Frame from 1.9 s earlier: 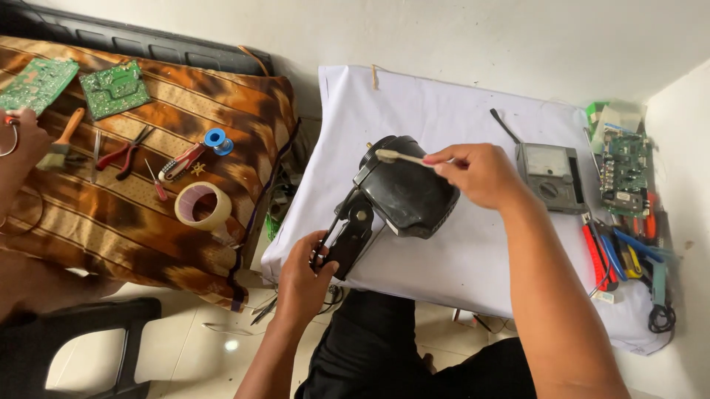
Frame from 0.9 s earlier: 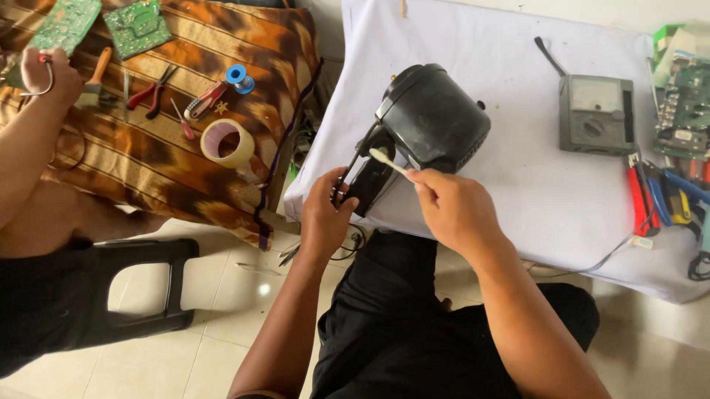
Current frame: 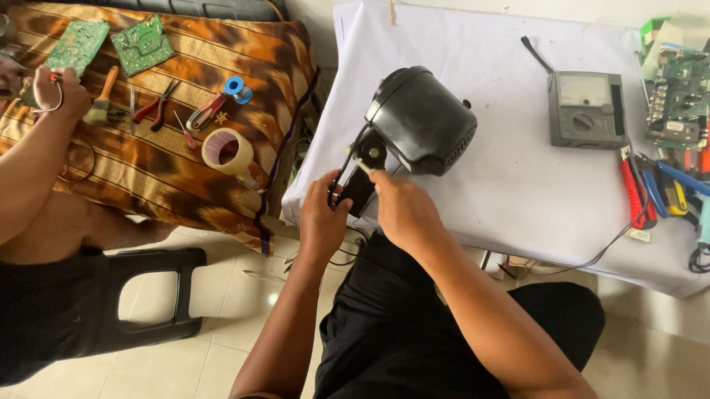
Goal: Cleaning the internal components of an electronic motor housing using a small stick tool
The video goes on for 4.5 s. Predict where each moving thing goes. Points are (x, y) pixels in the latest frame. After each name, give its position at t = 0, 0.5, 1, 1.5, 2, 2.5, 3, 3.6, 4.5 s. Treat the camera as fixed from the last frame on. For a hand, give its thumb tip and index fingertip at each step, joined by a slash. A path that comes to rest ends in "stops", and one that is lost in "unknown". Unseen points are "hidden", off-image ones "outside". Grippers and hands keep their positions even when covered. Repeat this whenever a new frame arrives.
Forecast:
white and pink toothbrush: (372, 174) (404, 179) (402, 188) (403, 194) (400, 212) (453, 195) (461, 190) (464, 180) (466, 185)
right hand: (385, 192)/(377, 179) (411, 197)/(404, 190) (410, 210)/(403, 203) (412, 211)/(405, 205) (405, 228)/(401, 222) (464, 206)/(459, 198) (473, 196)/(469, 192) (484, 187)/(480, 181) (486, 191)/(479, 185)

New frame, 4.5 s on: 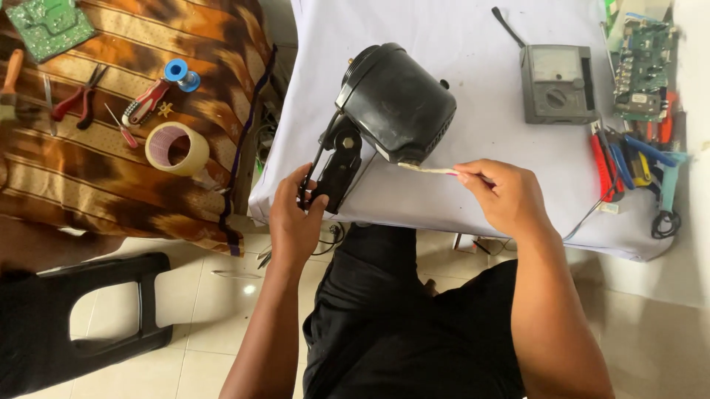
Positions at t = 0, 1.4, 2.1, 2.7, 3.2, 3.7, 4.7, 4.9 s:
white and pink toothbrush: (447, 172) (455, 165) (488, 143) (432, 180) (445, 169) (429, 182) (419, 186) (433, 177)
right hand: (468, 177)/(461, 171) (470, 174)/(463, 165) (494, 160)/(486, 154) (436, 193)/(424, 200) (440, 177)/(433, 178) (427, 191)/(420, 192) (413, 198)/(407, 200) (425, 190)/(418, 191)

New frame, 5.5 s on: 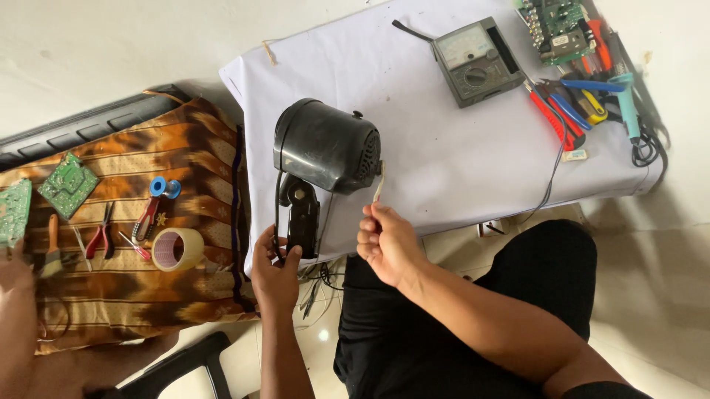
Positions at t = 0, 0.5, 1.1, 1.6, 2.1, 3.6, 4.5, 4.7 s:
white and pink toothbrush: (376, 199) (367, 181) (378, 198) (367, 214) (365, 195) (370, 212) (364, 199) (368, 194)
right hand: (375, 207)/(369, 213) (371, 187)/(366, 195) (378, 204)/(371, 211) (367, 221)/(362, 228) (363, 214)/(360, 220) (370, 218)/(360, 229) (364, 212)/(353, 223) (368, 203)/(359, 214)

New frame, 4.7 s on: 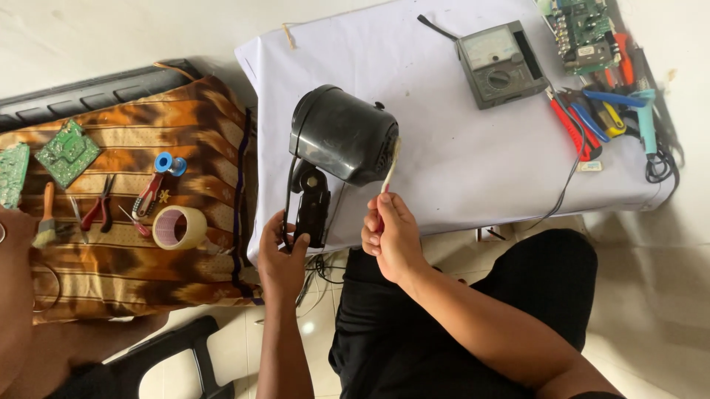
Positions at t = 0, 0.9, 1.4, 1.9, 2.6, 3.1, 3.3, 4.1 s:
white and pink toothbrush: (385, 186) (352, 219) (409, 186) (404, 177) (394, 186) (328, 200) (353, 197) (314, 179)
right hand: (385, 195)/(375, 206) (359, 234)/(355, 241) (416, 189)/(417, 186) (411, 180)/(416, 178) (402, 189)/(403, 184) (345, 214)/(337, 209) (364, 209)/(359, 202) (333, 198)/(325, 185)

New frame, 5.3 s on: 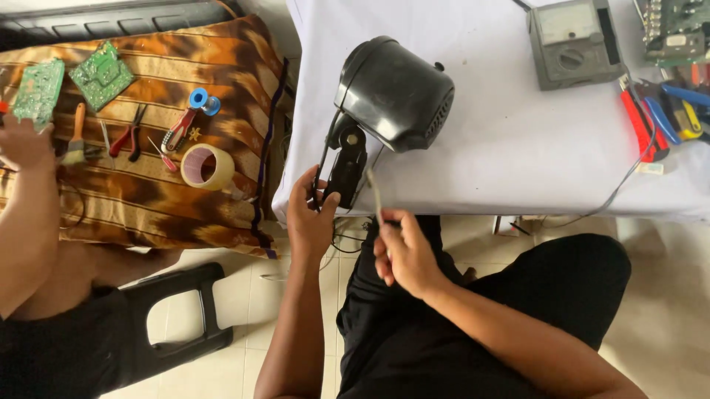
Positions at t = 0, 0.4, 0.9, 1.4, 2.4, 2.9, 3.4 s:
black fan motor housing with mounting neck: (388, 102) (387, 101) (387, 103) (383, 104) (394, 98) (463, 55) (469, 53)
white and pink toothbrush: (378, 208) (374, 196) (391, 180) (374, 174) (583, 106) (589, 102) (595, 105)
left hand: (337, 194)/(315, 169) (334, 195)/(311, 169) (336, 193)/(312, 169) (340, 195)/(308, 173) (362, 189)/(315, 145) (448, 53)/outside (464, 46)/(451, 4)
right hand: (384, 225)/(379, 216) (379, 203)/(375, 194) (405, 205)/(404, 196) (395, 199)/(394, 211) (577, 127)/(569, 126) (586, 131)/(575, 132) (593, 129)/(569, 129)

